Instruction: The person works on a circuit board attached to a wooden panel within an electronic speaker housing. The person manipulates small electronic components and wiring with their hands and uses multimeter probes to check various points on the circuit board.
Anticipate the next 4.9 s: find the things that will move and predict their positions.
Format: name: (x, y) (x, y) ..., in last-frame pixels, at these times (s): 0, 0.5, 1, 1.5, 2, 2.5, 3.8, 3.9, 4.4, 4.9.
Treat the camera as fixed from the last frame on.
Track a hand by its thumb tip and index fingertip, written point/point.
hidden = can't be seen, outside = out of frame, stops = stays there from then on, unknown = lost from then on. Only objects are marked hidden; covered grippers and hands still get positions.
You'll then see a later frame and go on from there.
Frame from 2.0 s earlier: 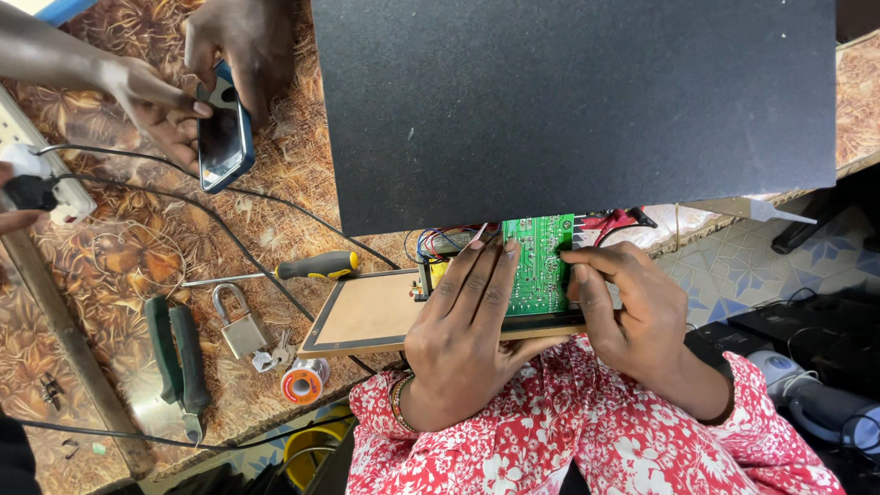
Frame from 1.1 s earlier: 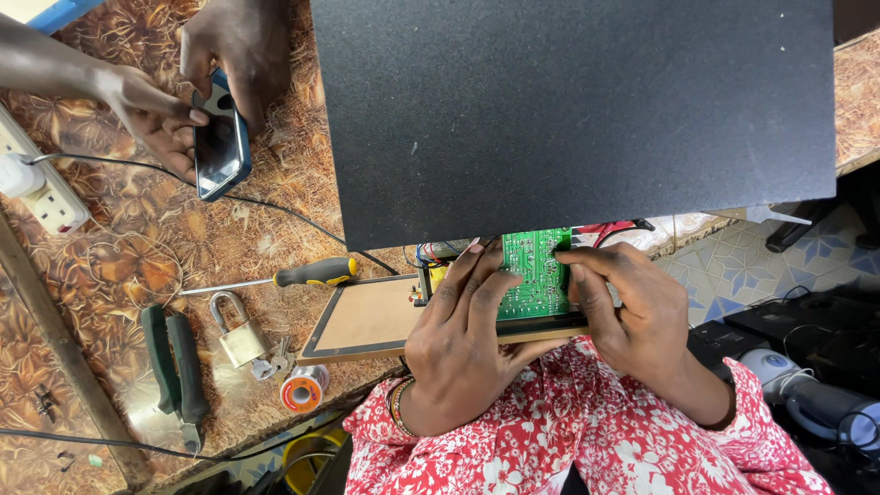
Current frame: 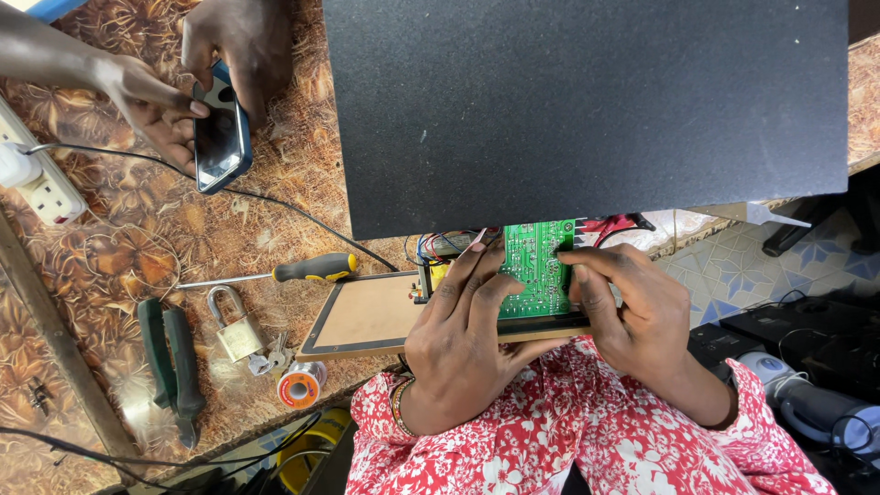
left hand: (576, 335)/(514, 283) (576, 333)/(515, 284) (573, 336)/(513, 286) (576, 338)/(514, 287) (573, 341)/(514, 291) (570, 343)/(513, 293) (566, 357)/(515, 307) (563, 355)/(513, 306) (563, 366)/(517, 314) (564, 365)/(516, 316)
right hand: (584, 269)/(561, 257) (583, 273)/(562, 259) (584, 274)/(566, 259) (584, 275)/(563, 261) (583, 278)/(561, 265) (583, 278)/(562, 266) (585, 313)/(573, 293) (582, 312)/(570, 289) (611, 312)/(594, 283) (623, 302)/(602, 276)

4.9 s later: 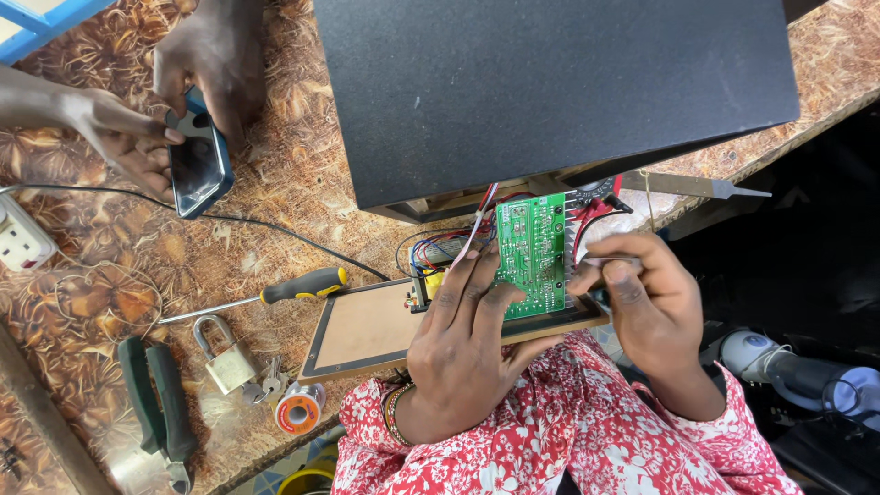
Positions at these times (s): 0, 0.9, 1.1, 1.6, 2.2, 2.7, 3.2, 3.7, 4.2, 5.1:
right hand: (617, 269)/(592, 250) (578, 268)/(562, 255) stops

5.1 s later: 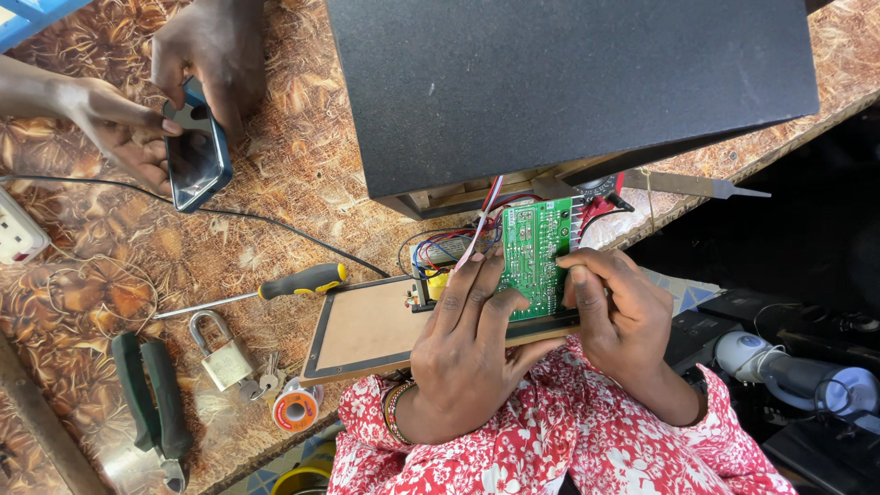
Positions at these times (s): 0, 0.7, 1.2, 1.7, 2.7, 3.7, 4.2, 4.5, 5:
right hand: (578, 272)/(561, 262) (580, 272)/(562, 263) (577, 273)/(559, 263) (579, 272)/(561, 262) (597, 294)/(587, 272) (585, 285)/(570, 272) (583, 281)/(568, 267) (580, 279)/(566, 266) (679, 149)/(680, 155)

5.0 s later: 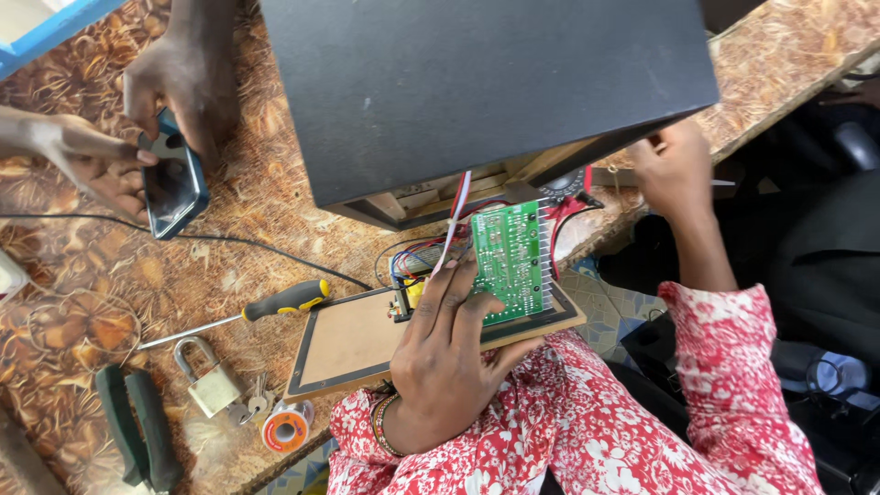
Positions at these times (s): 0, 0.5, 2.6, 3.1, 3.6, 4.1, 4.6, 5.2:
green circuit board on wooden panel: (507, 268) (506, 270) (501, 291) (501, 291) (507, 272) (506, 267) stops
red multimeter probe: hidden hidden (761, 328) (420, 390) (471, 351) (479, 351) stops
black multimeter probe: hidden hidden (825, 402) (730, 439) (624, 315) (619, 316) (618, 312) (625, 318)
right hand: (641, 139)/(643, 145) (610, 266)/(605, 272) (816, 396)/(733, 296) (664, 425)/(625, 364) (586, 296)/(583, 273) (593, 298)/(578, 280) (591, 296)/(575, 278) (600, 301)/(584, 280)

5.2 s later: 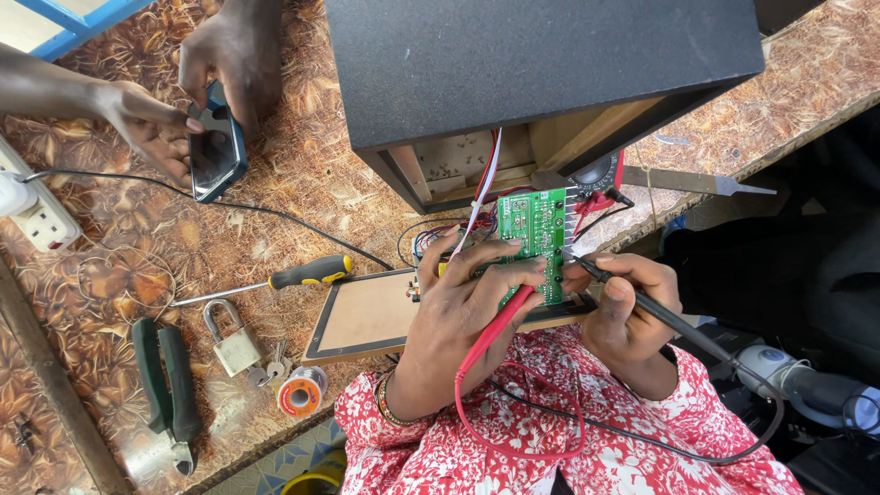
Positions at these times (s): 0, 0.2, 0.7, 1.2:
right hand: (621, 283)/(606, 265) (631, 286)/(616, 263) (599, 281)/(605, 269) (594, 281)/(596, 272)

